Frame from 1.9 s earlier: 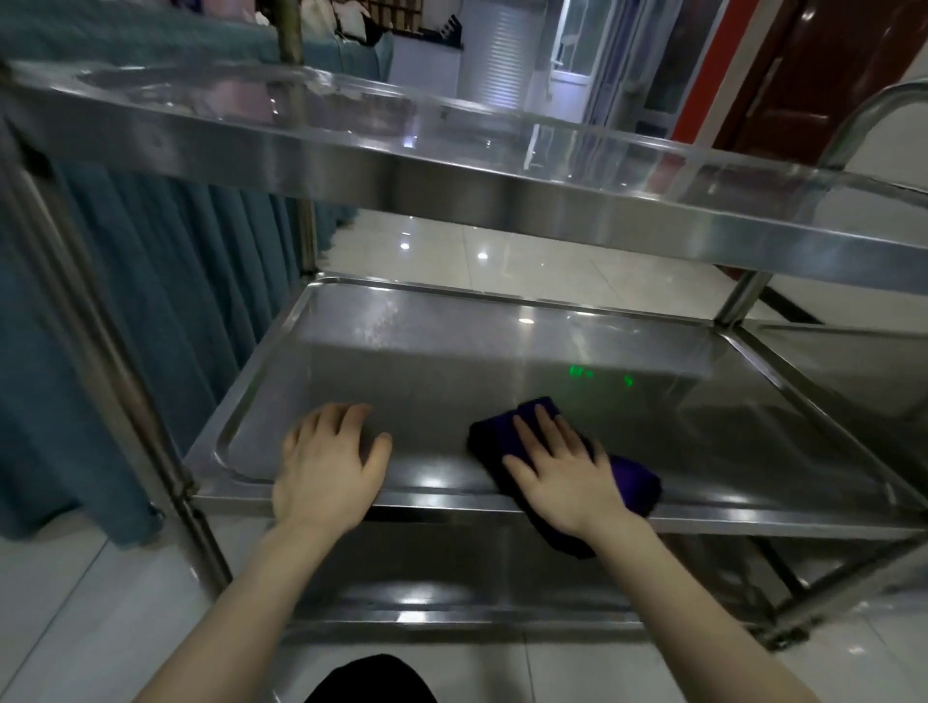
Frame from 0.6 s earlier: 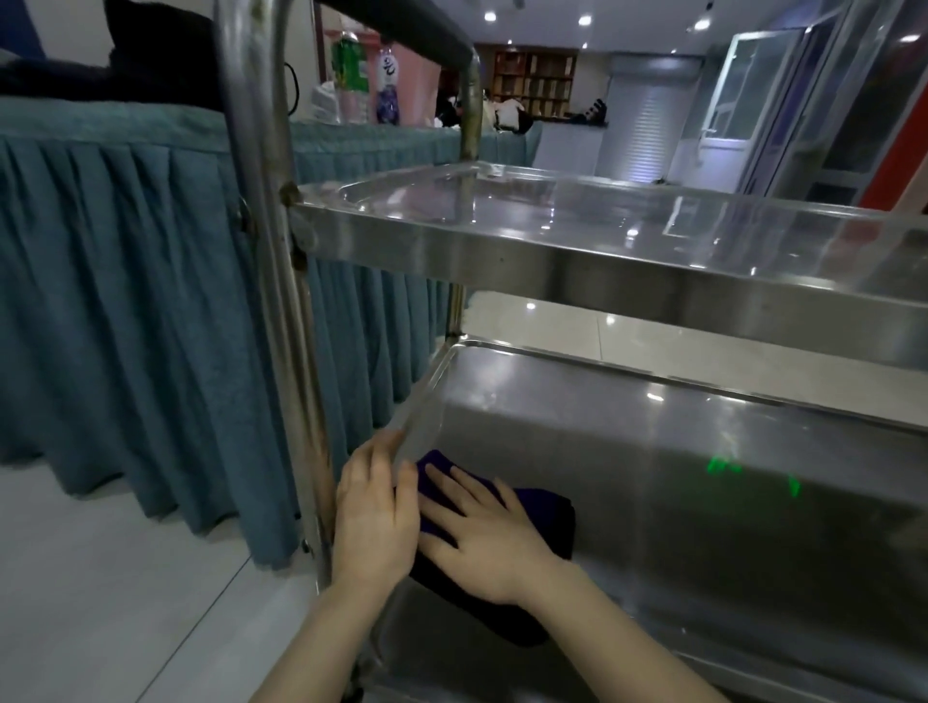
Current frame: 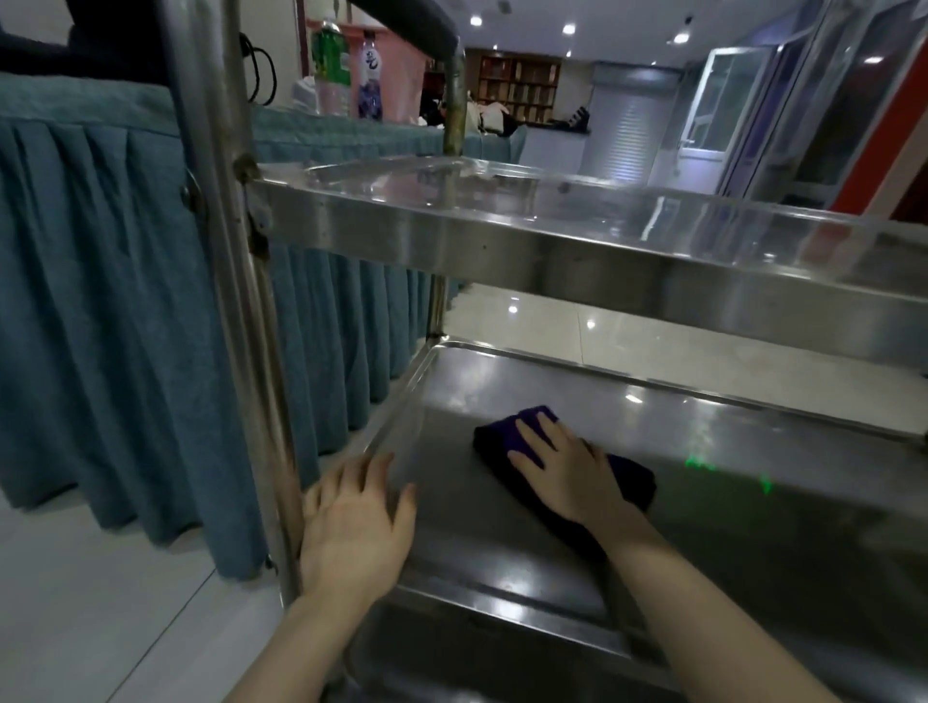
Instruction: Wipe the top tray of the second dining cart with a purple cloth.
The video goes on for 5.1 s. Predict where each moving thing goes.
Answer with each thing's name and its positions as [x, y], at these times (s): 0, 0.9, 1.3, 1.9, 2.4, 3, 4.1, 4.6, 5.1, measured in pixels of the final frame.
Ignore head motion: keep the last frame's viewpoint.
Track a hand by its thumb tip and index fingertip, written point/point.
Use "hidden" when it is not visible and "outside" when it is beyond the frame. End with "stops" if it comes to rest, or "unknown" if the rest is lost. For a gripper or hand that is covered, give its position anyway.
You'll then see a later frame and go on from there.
purple cloth: [563, 473] [604, 455] [459, 419] [899, 552] [657, 555] outside [527, 661] [492, 699] [469, 696]
left hand: [406, 484]/[391, 455] [414, 502]/[398, 472] [417, 501]/[396, 468] [410, 504]/[389, 492] [404, 505]/[389, 491] [384, 665]/[389, 612] outside outside outside
right hand: [518, 453]/[524, 417] [559, 430]/[569, 407] [417, 405]/[417, 382] [846, 526]/[840, 487] [605, 539]/[596, 490] outside/[569, 636] [488, 642]/[494, 598] [451, 688]/[446, 636] [429, 698]/[419, 643]

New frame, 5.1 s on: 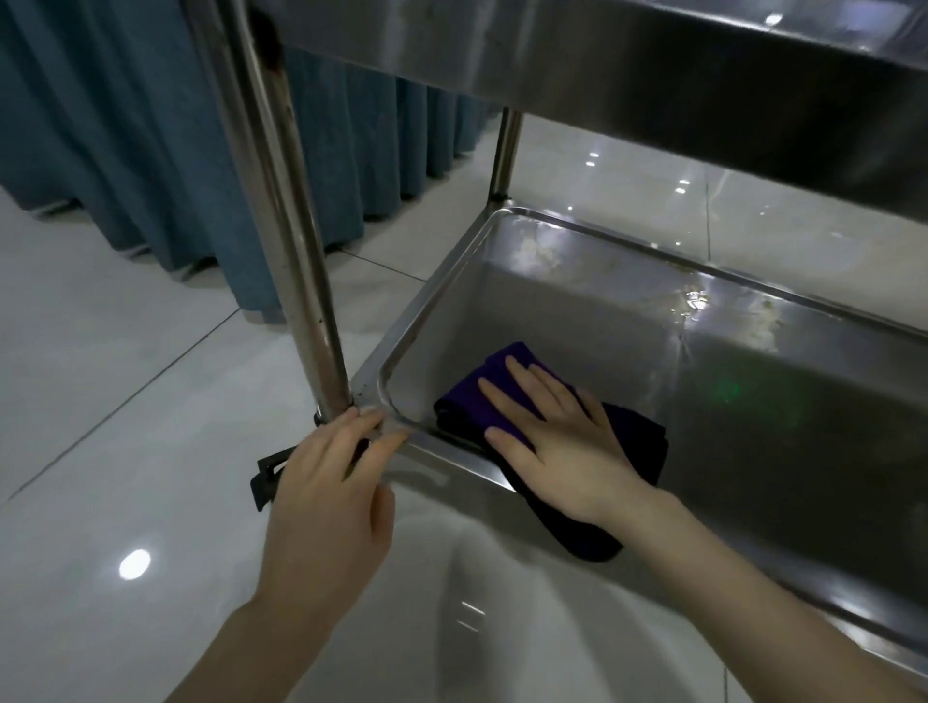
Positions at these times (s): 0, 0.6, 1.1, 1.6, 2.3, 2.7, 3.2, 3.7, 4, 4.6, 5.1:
purple cloth: [554, 442] [492, 431] [456, 376] [474, 349] [551, 450] [636, 371] [714, 400] [732, 525] [766, 446] [809, 438] [868, 524]
left hand: [372, 488]/[397, 438] [372, 491]/[393, 442] [369, 493]/[390, 441] [361, 494]/[391, 442] [404, 465]/[386, 440] [582, 463]/[564, 428] [616, 434]/[597, 394] [609, 449]/[592, 431] [597, 445]/[587, 437] [615, 452]/[597, 432] [689, 476]/[622, 454]
right hand: [495, 432]/[484, 375] [432, 431]/[412, 382] [394, 364]/[394, 318] [411, 323]/[424, 285] [495, 438]/[497, 386] [591, 341]/[609, 313] [671, 364]/[688, 335] [680, 492]/[682, 439] [713, 405]/[740, 378] [762, 396]/[781, 370] [812, 488]/[809, 437]

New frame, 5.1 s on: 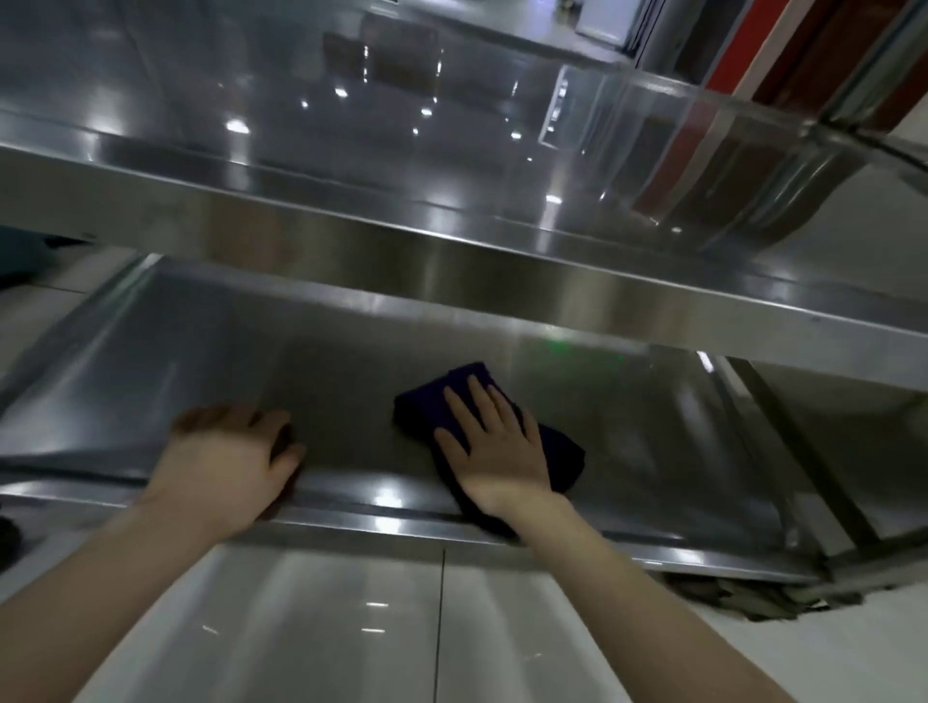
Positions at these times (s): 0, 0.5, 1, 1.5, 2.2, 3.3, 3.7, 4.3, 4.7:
purple cloth: [490, 442] [551, 516] [567, 463] [599, 414] [635, 451] [711, 442] [748, 516] [696, 449] [601, 475]
left hand: [302, 447]/[278, 440] [454, 487]/[451, 468] [470, 484]/[453, 471] [502, 478]/[489, 454] [519, 481]/[497, 451] [568, 490]/[550, 466] [560, 487]/[549, 466] [552, 471]/[534, 430] [552, 465]/[541, 427]
right hand: [444, 426]/[453, 383] [503, 518]/[503, 464] [525, 452]/[529, 407] [561, 395]/[573, 365] [597, 429]/[606, 394] [682, 418]/[694, 391] [710, 489]/[727, 455] [664, 426]/[675, 396] [560, 463]/[572, 420]

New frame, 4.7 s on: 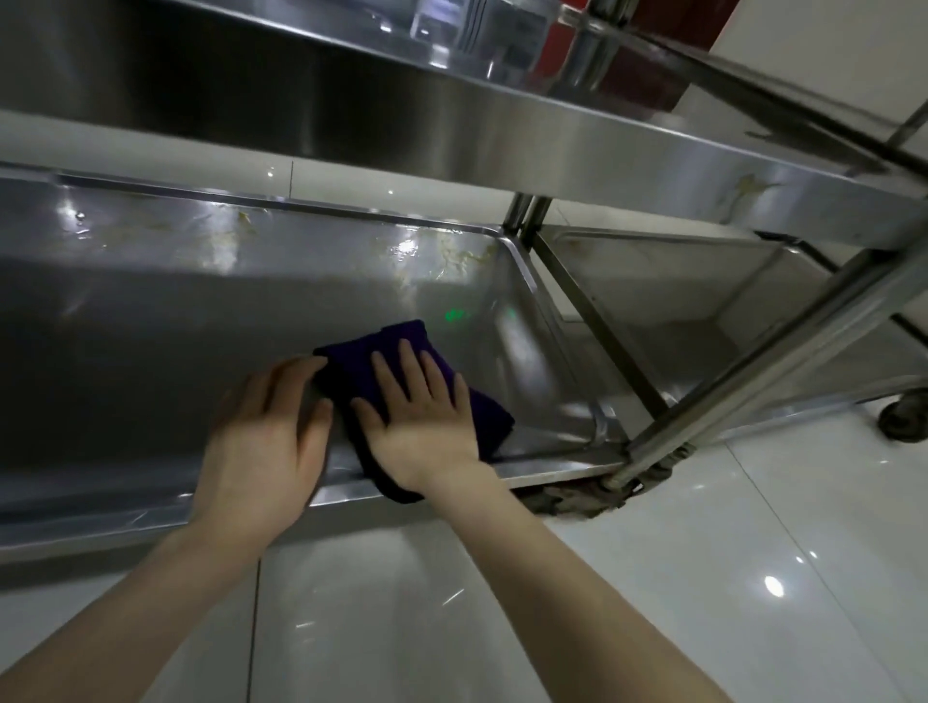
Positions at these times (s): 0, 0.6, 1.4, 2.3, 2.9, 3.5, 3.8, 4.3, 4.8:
purple cloth: [412, 407] [394, 446] [359, 445] [386, 436] [209, 441] [32, 428] [337, 390] outside [244, 456]
left hand: [322, 402]/[314, 363] [252, 431]/[250, 377] [123, 467]/[126, 398] outside outside outside outside outside outside
right hand: [358, 402]/[377, 355] [339, 449]/[361, 392] [319, 448]/[317, 390] [352, 444]/[353, 384] [158, 460]/[160, 392] outside [302, 381]/[313, 331] outside [186, 453]/[222, 386]

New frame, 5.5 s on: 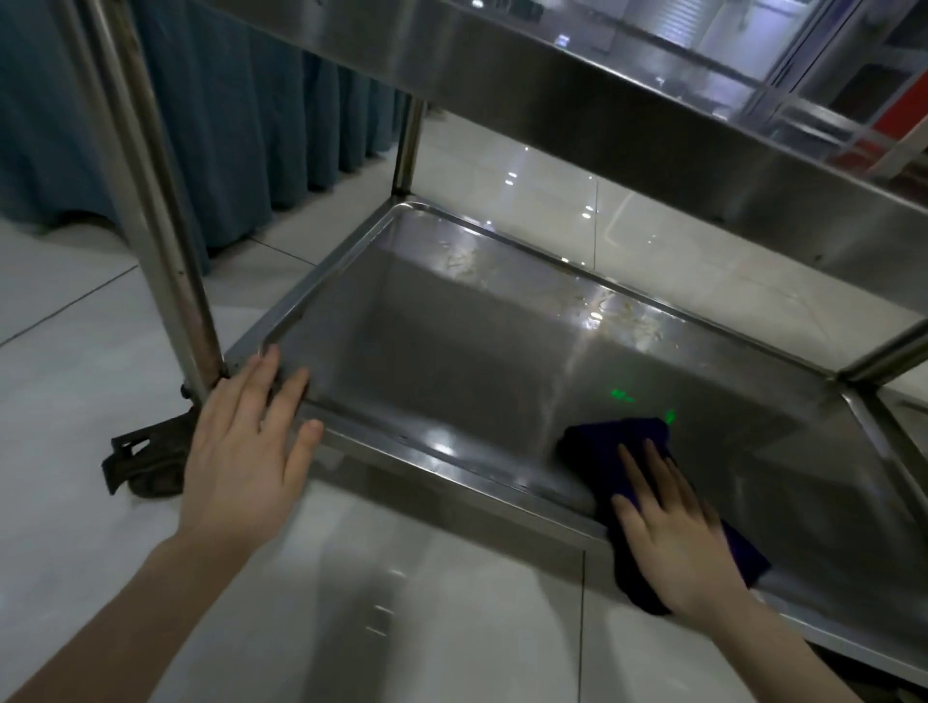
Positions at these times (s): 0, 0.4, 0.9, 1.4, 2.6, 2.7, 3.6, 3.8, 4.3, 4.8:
purple cloth: [655, 510] [405, 398] [653, 469] [410, 357] [332, 397] [351, 409] [483, 465] [595, 512] [585, 505] outside
left hand: [309, 416]/[293, 371] [312, 427]/[285, 370] [305, 436]/[286, 385] [292, 435]/[286, 381] [235, 439]/[233, 382] [235, 432]/[234, 377] [290, 444]/[295, 397] [303, 444]/[299, 402] [368, 451]/[366, 410] [548, 552]/[549, 506]
right hand: [621, 498]/[636, 442] [356, 391]/[376, 346] [612, 445]/[632, 410] [374, 344]/[384, 305] [273, 398]/[268, 352] [301, 415]/[295, 369] [446, 493]/[440, 446] [552, 534]/[547, 495] [554, 541]/[545, 488] outside/[920, 652]

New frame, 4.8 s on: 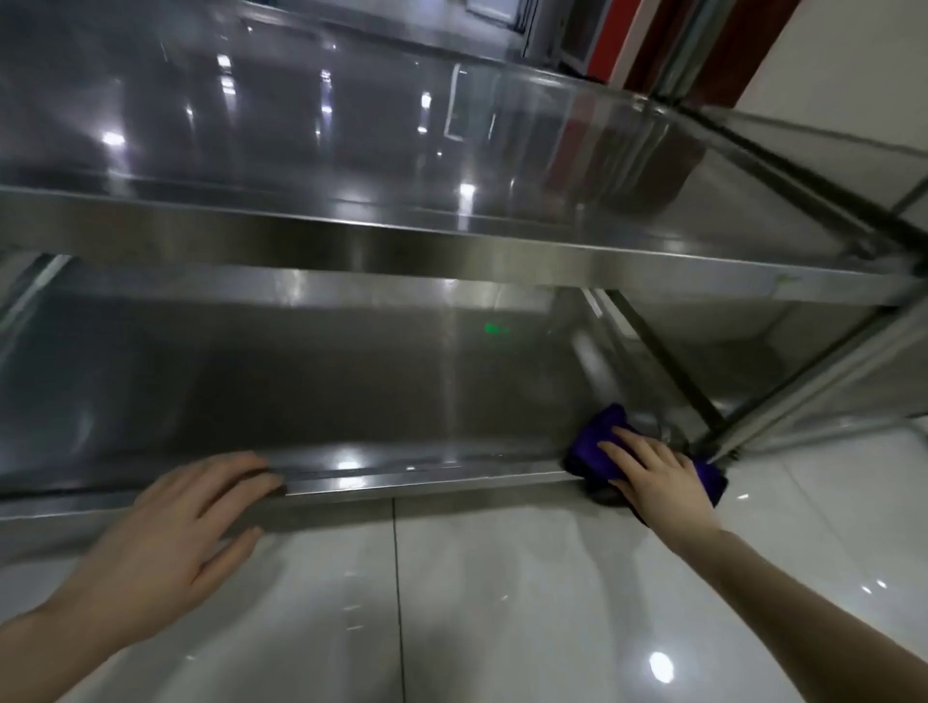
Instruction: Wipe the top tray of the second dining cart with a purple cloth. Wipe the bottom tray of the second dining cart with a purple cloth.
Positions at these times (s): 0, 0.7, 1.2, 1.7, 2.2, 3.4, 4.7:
purple cloth: [638, 464] hidden hidden hidden hidden hidden outside

